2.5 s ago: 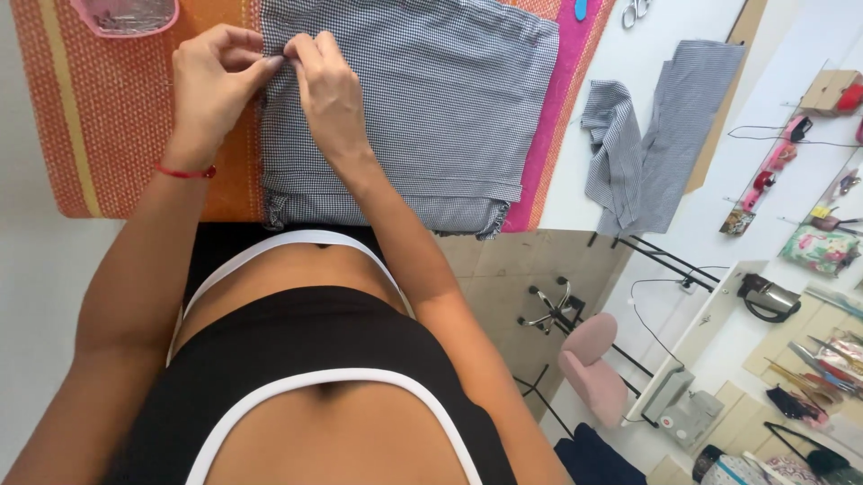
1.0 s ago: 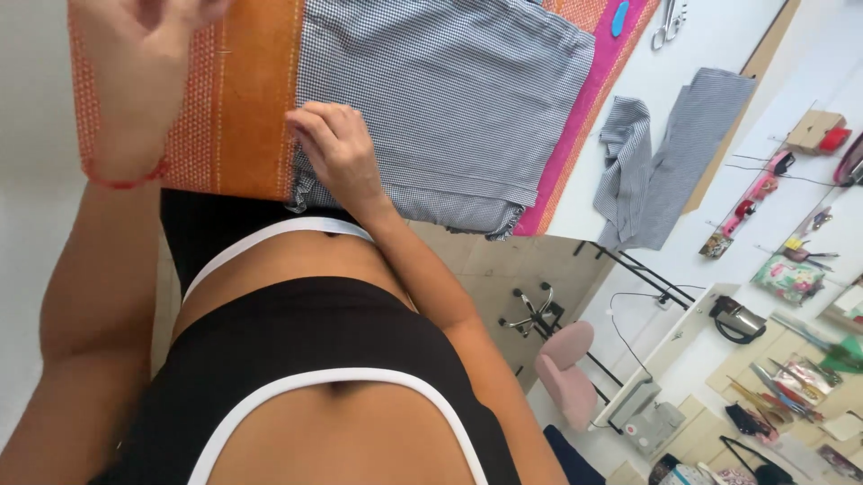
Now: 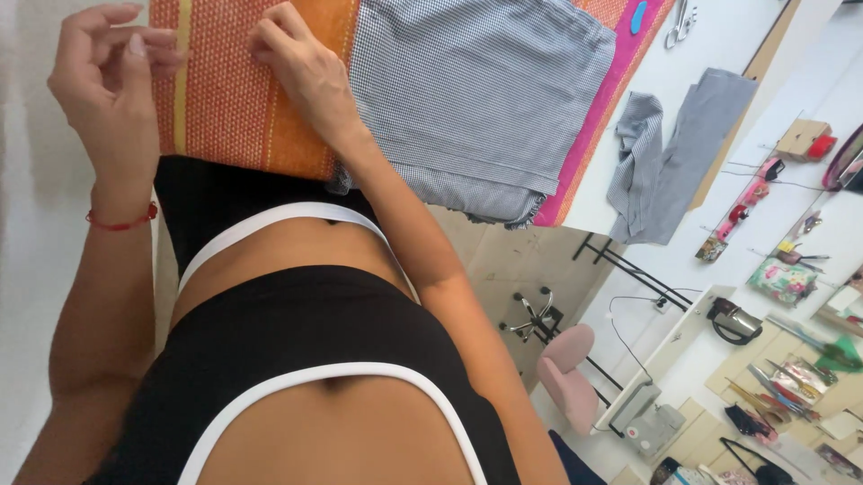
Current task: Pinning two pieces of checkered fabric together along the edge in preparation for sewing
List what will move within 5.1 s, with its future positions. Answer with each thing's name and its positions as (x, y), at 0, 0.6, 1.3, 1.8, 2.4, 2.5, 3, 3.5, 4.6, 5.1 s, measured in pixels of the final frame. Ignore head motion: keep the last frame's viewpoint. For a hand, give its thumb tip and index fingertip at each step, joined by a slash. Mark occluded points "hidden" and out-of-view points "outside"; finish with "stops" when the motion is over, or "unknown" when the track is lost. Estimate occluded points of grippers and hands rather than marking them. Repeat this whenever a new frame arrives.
checkered fabric garment with ruffled edge: (472, 101) (474, 120) (470, 127) (464, 97) (465, 97) (464, 97) (469, 96) stops
left hand: (132, 34)/(138, 22) (336, 78)/(329, 69) (358, 115)/(333, 110) (376, 30)/(357, 24) (363, 53)/(350, 40) (362, 54)/(350, 44) (362, 57)/(348, 48) (364, 51)/(353, 38) (357, 45)/(361, 42) (352, 47)/(356, 42)
right hand: (254, 53)/(258, 50) (448, 146)/(457, 124) (453, 164)/(453, 155) (417, 85)/(418, 74) (380, 57)/(378, 52) (381, 58)/(379, 53) (377, 55)/(374, 55) (379, 58)/(378, 50) (381, 77)/(383, 46) (386, 79)/(394, 44)

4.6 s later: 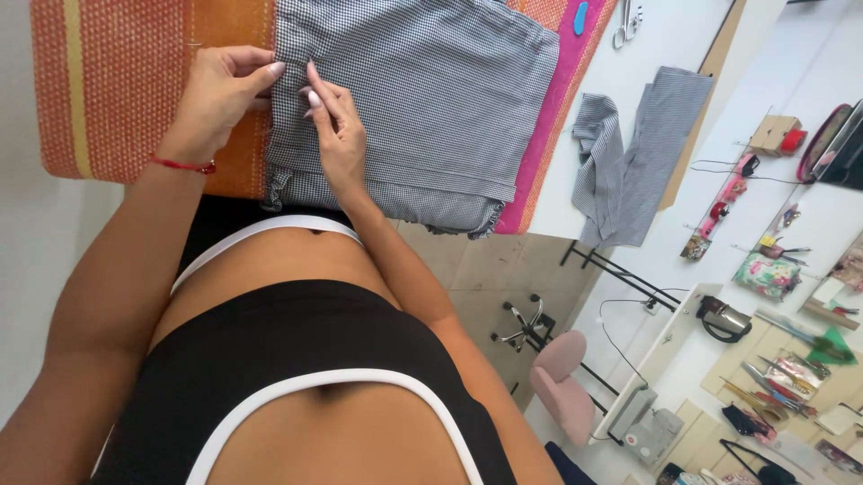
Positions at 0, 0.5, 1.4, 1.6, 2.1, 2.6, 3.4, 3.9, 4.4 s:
left hand: (284, 65)/(290, 62) (281, 68)/(286, 62) (270, 98)/(263, 98) (290, 92)/(264, 80) (287, 100)/(279, 93) (286, 97)/(277, 98) (284, 100)/(281, 98) stops
right hand: (310, 97)/(311, 65) (314, 99)/(320, 63) (165, 48)/(163, 47) (272, 64)/(279, 33) (300, 98)/(304, 93) (301, 102)/(301, 106) (302, 102)/(302, 100) (303, 102)/(306, 105) (301, 100)/(303, 107)

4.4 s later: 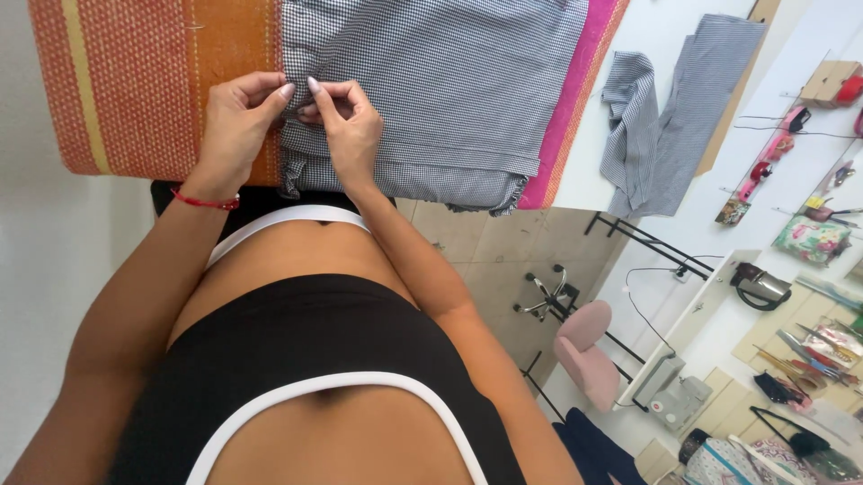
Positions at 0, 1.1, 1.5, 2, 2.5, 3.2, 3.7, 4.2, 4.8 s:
checkered fabric garment with ruffled edge: (425, 81) (424, 66) (421, 56) (437, 60) (445, 72) (432, 87) (435, 91) stops
left hand: (293, 89)/(297, 81) (309, 103)/(299, 84) (313, 100)/(301, 73) (322, 97)/(299, 108) (319, 93)/(303, 91) (314, 103)/(306, 95) (310, 113)/(297, 104) (311, 116)/(298, 110) (306, 115)/(307, 106)

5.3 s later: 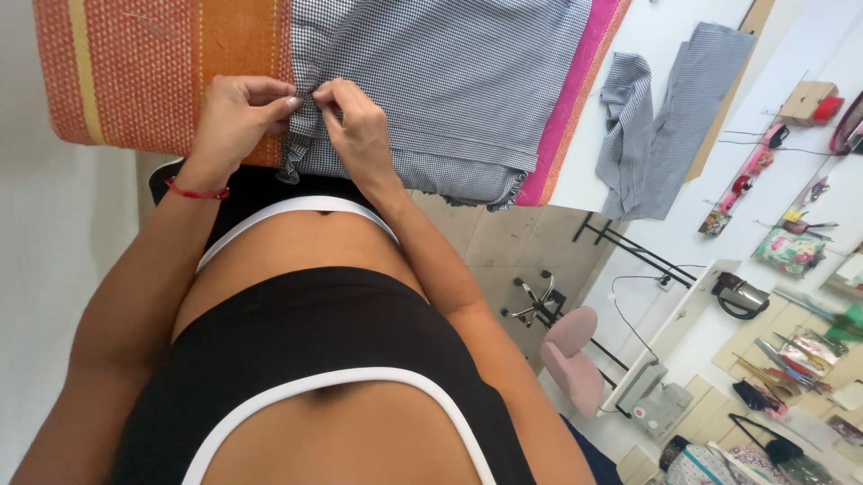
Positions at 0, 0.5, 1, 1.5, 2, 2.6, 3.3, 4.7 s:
checkered fabric garment with ruffled edge: (431, 81) (431, 82) (427, 77) (430, 85) (430, 104) (431, 115) (429, 107) (437, 108)
left hand: (302, 101)/(301, 93) (305, 112)/(288, 102) (293, 121)/(271, 103) (294, 133)/(271, 115) (298, 113)/(289, 107) (301, 134)/(285, 113) (296, 124)/(283, 114) (297, 130)/(296, 119)
right hand: (321, 102)/(317, 100) (249, 41)/(255, 36) (170, 43)/(188, 38) (217, 41)/(197, 9) (322, 127)/(326, 120) (317, 136)/(321, 141) (318, 134)/(325, 143) (325, 144)/(332, 138)

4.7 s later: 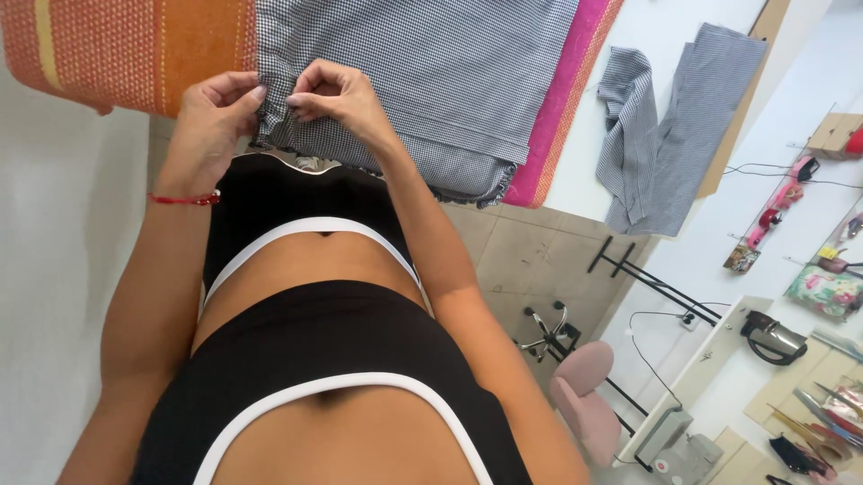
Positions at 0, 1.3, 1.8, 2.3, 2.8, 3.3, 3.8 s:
checkered fabric garment with ruffled edge: (411, 74) (395, 55) (422, 47) (416, 47) (405, 54) (405, 57) (408, 61)
left hand: (264, 90)/(265, 81) outside outside outside (455, 32)/outside (381, 42)/outside outside
right hand: (288, 101)/(296, 96) (553, 12)/(583, 5) outside (508, 46)/(561, 46) outside (511, 1)/outside (559, 8)/(563, 4)

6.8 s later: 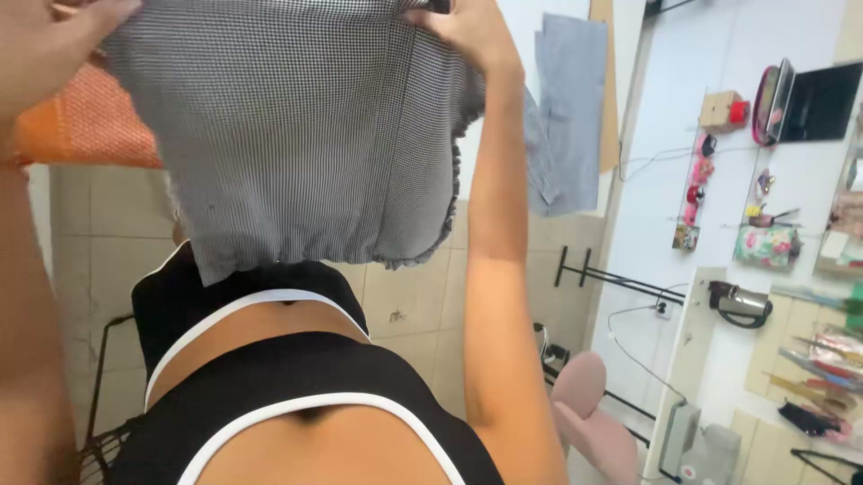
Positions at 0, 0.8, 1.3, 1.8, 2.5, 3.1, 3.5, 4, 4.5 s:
checkered fabric garment with ruffled edge: (303, 128) (269, 51) (266, 55) (261, 55) (255, 51) (256, 48) (257, 48) (254, 39) (260, 49)
left hand: outside outside outside/(141, 2) outside outside outside outside stops
right hand: (394, 6)/outside outside outside outside outside outside outside outside (137, 5)/outside

